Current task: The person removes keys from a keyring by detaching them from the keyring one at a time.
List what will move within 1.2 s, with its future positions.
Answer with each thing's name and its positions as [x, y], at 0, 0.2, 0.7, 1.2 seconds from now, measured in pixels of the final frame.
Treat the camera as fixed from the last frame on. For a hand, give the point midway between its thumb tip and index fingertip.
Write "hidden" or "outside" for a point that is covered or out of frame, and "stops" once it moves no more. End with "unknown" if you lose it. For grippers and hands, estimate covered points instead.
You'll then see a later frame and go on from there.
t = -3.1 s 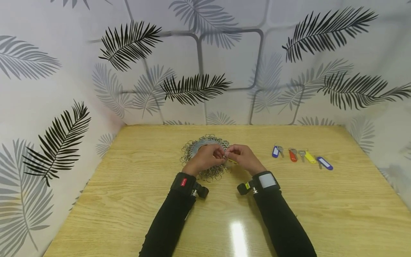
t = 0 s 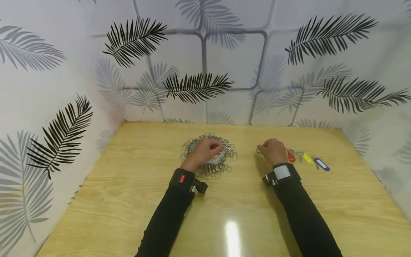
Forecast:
left hand: [221, 150] [215, 160] [208, 169] unknown
right hand: [254, 150] [233, 154] [217, 168] unknown

